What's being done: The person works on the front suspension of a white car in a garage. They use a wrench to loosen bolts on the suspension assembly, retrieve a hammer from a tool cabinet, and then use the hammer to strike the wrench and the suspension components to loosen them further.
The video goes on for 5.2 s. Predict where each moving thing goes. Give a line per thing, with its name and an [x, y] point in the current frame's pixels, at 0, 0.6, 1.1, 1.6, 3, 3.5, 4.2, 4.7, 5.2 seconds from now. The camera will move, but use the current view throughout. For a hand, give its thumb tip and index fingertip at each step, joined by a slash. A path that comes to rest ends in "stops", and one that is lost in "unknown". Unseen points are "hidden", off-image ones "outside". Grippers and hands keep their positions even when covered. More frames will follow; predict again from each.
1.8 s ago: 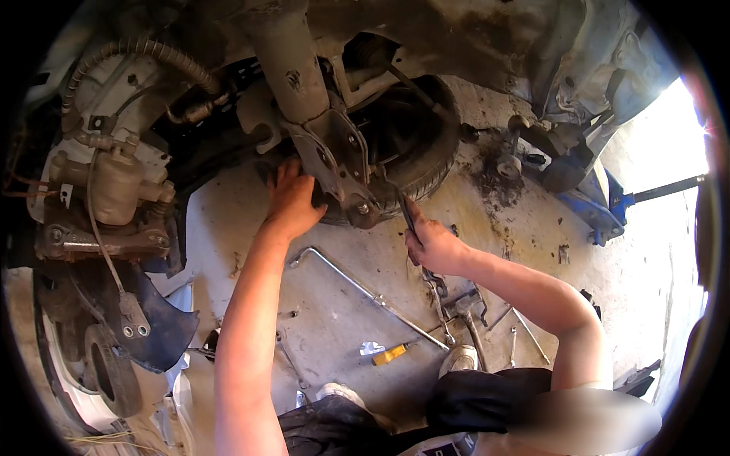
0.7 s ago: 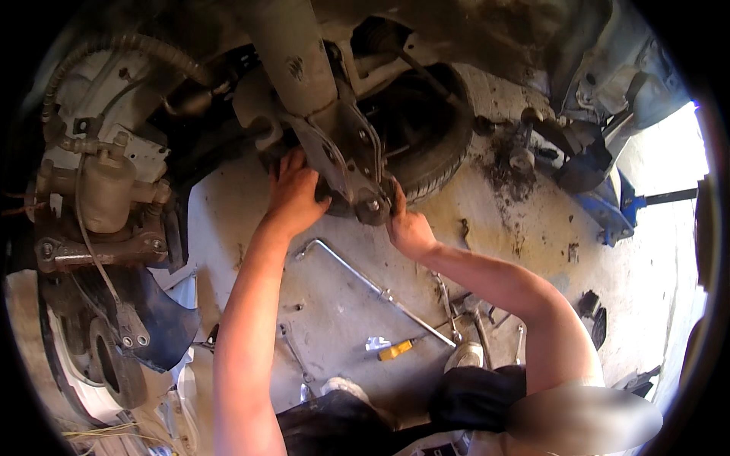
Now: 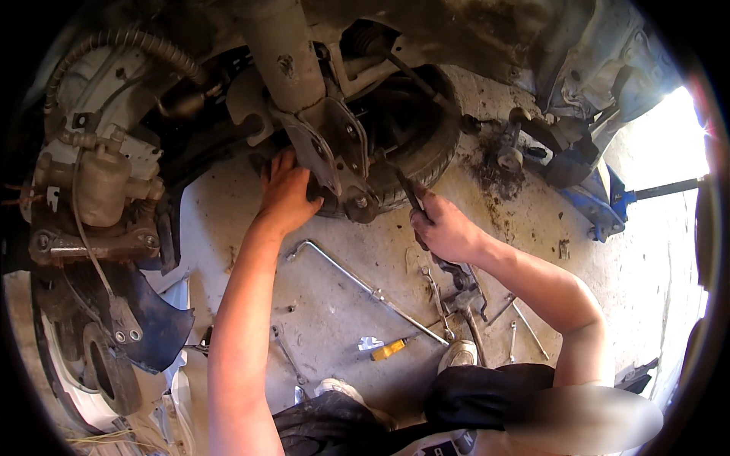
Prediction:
dark offset ring wrench: [421, 214] [409, 216] [381, 206] [415, 222] [413, 213] [412, 220] [384, 206] [412, 216] [426, 213]
right hand: [413, 219]/[410, 196] [398, 216]/[404, 194] [381, 216]/[396, 180] [407, 232]/[407, 199] [409, 221]/[415, 189] [400, 212]/[405, 206] [382, 213]/[395, 179] [405, 222]/[401, 196] [406, 203]/[414, 199]

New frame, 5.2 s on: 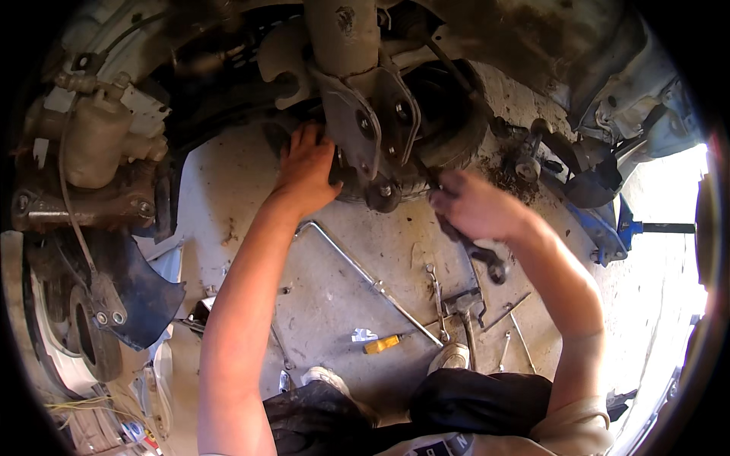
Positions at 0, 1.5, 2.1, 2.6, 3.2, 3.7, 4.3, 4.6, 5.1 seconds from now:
dark offset ring wrench: [447, 212] [421, 213] [427, 209] [448, 206] [463, 189] [426, 212] [395, 238] [402, 239] [457, 235]
right hand: [429, 198]/[437, 196] [415, 214]/[419, 190] [419, 218]/[432, 186] [430, 196]/[432, 207] [434, 173]/[431, 175] [416, 210]/[424, 195] [403, 237]/[401, 222] [390, 253]/[386, 242] [446, 222]/[440, 190]

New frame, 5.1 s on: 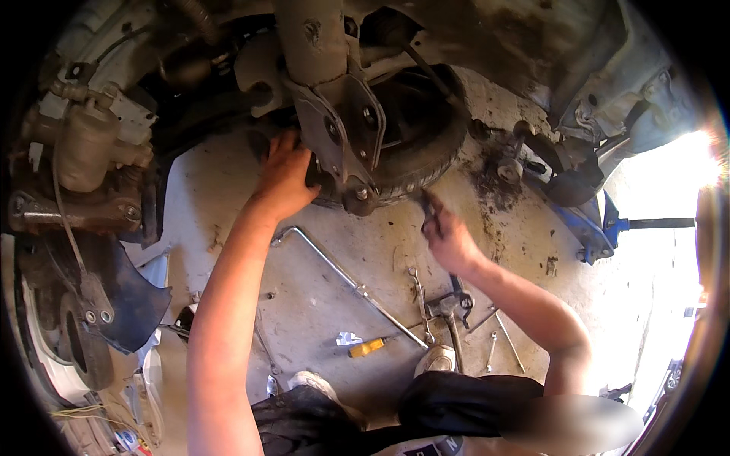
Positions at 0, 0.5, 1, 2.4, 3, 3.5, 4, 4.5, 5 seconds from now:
dark offset ring wrench: [440, 237] [433, 213] [423, 196] [398, 200] [428, 207] [388, 204] [409, 216] [432, 202] [400, 225]
right hand: [429, 224]/[423, 193] [402, 174]/[390, 166] [392, 161]/[394, 162] [389, 205]/[405, 172] [405, 188]/[414, 200] [383, 213]/[397, 175] [402, 217]/[406, 190] [402, 177]/[408, 193] [390, 220]/[396, 185]

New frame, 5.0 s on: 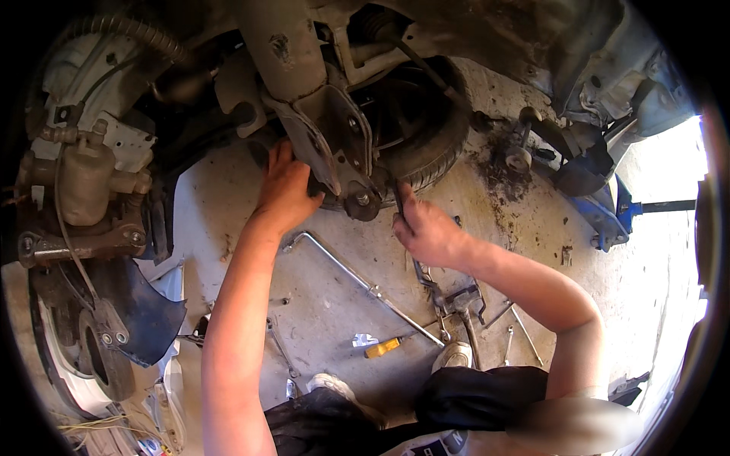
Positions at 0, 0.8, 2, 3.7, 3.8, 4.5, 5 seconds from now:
dark offset ring wrench: [406, 226] [421, 216] [406, 193] [415, 225] [418, 224] [401, 212] [417, 219]
left hand: [318, 192]/[312, 161] [318, 190]/[315, 143] [319, 190]/[316, 154] [318, 193]/[313, 162] [318, 193]/[313, 162] [324, 193]/[319, 154] [320, 192]/[315, 146]
right hand: [396, 222]/[400, 185] [409, 211]/[410, 200] [398, 200]/[415, 167] [405, 211]/[404, 196] [406, 207]/[406, 199] [392, 220]/[403, 179] [407, 214]/[412, 190]

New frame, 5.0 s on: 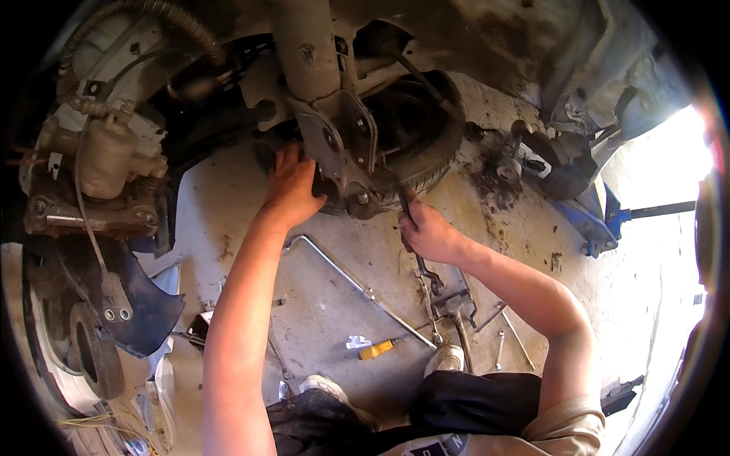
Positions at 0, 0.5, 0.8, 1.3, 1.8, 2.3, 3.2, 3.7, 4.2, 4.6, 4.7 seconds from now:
dark offset ring wrench: [411, 222] [422, 211] [407, 227] [383, 211] [410, 222] [426, 219] [408, 204] [414, 226] [389, 206] [398, 196] [402, 206]
left hand: [320, 195]/[318, 151] [318, 196]/[312, 169] [320, 195]/[316, 166] [318, 195]/[319, 156] [319, 193]/[319, 151] [319, 194]/[319, 152] [320, 193]/[319, 157] [319, 194]/[317, 159] [322, 195]/[321, 158] [319, 194]/[318, 150] [320, 195]/[320, 151]
right hand: [401, 217]/[407, 195] [394, 193]/[404, 199] [394, 213]/[402, 192] [380, 212]/[394, 179] [401, 221]/[401, 206] [406, 198]/[413, 210] [397, 216]/[413, 183] [400, 214]/[405, 217] [383, 213]/[394, 181] [392, 205]/[406, 177] [396, 210]/[406, 179]

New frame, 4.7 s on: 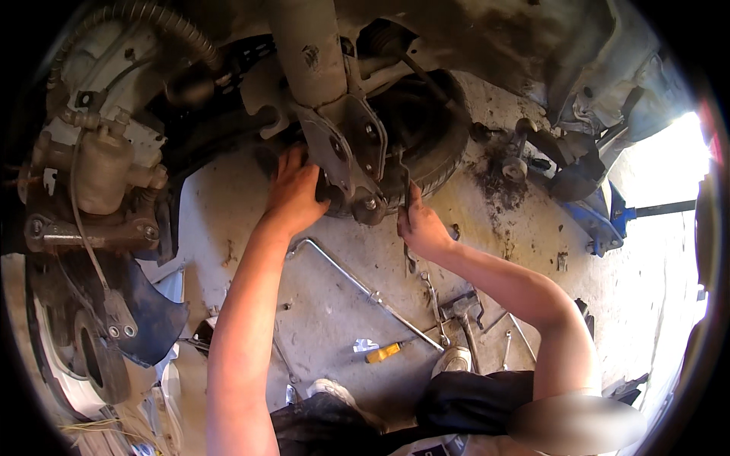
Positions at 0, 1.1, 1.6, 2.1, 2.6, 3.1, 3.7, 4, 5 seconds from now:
dark offset ring wrench: [407, 209] [393, 210] [414, 227] [408, 233] [414, 208] [432, 215] [394, 207] [392, 212] [431, 221]
left hand: [324, 200]/[322, 155] [326, 201]/[319, 174] [322, 202]/[316, 177] [324, 202]/[317, 178] [325, 200]/[317, 171] stops
right hand: [401, 213]/[411, 182] [388, 224]/[399, 180] [408, 224]/[408, 197] [395, 225]/[405, 189] [406, 216]/[423, 183] [407, 195]/[411, 205] [390, 217]/[399, 179] [392, 209]/[402, 173] [410, 202]/[413, 199]

